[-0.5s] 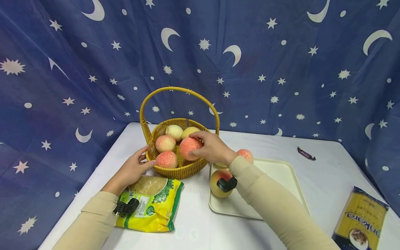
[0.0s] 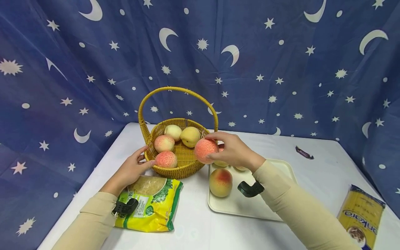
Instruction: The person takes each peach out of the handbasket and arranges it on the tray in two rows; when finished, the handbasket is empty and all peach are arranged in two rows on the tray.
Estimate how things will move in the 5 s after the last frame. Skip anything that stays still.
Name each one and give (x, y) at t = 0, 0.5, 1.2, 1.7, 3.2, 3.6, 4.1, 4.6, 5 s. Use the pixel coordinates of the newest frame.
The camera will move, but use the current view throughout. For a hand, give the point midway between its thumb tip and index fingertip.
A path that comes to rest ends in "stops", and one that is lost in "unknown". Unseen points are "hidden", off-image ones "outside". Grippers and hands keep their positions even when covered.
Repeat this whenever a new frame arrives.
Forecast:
red speckled peach: (206, 151) (227, 161) (242, 169) (245, 179) (244, 183) stops
right hand: (206, 148) (227, 158) (241, 166) (244, 175) (243, 179) (241, 179) (241, 179) (238, 166) (214, 152)

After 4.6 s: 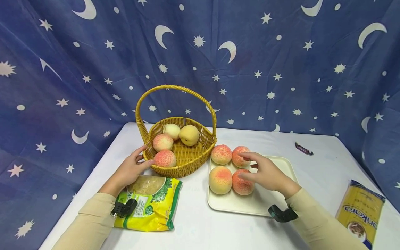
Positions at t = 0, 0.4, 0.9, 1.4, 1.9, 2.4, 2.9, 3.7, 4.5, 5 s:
pink and yellow peach: (164, 160) (164, 160) (164, 160) (164, 160) (164, 159) (164, 159) (166, 160) (172, 152) (204, 146) (235, 150)
right hand: (237, 164) (213, 151) (187, 148) (171, 154) (165, 156) (164, 157) (166, 157) (173, 150) (207, 144) (240, 150)

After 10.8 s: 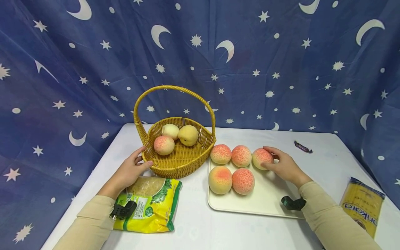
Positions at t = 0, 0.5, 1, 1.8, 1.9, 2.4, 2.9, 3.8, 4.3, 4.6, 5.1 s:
pink speckled peach: (164, 145) (164, 145) (164, 145) (164, 145) (164, 145) (164, 145) (164, 145) (163, 145) (163, 146) (166, 147) (172, 152)
right hand: (261, 155) (262, 153) (264, 154) (259, 154) (260, 154) (248, 141) (206, 138) (166, 146) (166, 148) (167, 148) (169, 148)

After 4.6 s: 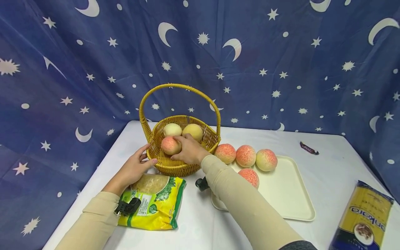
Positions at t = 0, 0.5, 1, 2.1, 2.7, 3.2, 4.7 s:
pink speckled peach: (171, 145) (177, 150) (174, 153) (177, 148) (202, 145) (225, 148) (273, 176)
right hand: (171, 147) (173, 147) (171, 145) (175, 144) (200, 141) (223, 145) (273, 172)

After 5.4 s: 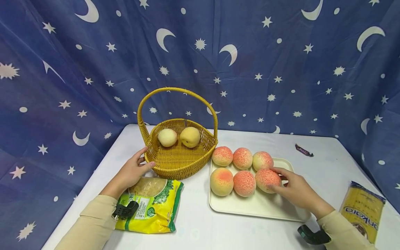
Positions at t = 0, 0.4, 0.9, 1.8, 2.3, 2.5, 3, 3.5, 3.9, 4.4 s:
right hand: (268, 176) (267, 177) (267, 176) (268, 178) (267, 179) (267, 179) (266, 178) (266, 178) (261, 164) (218, 149)

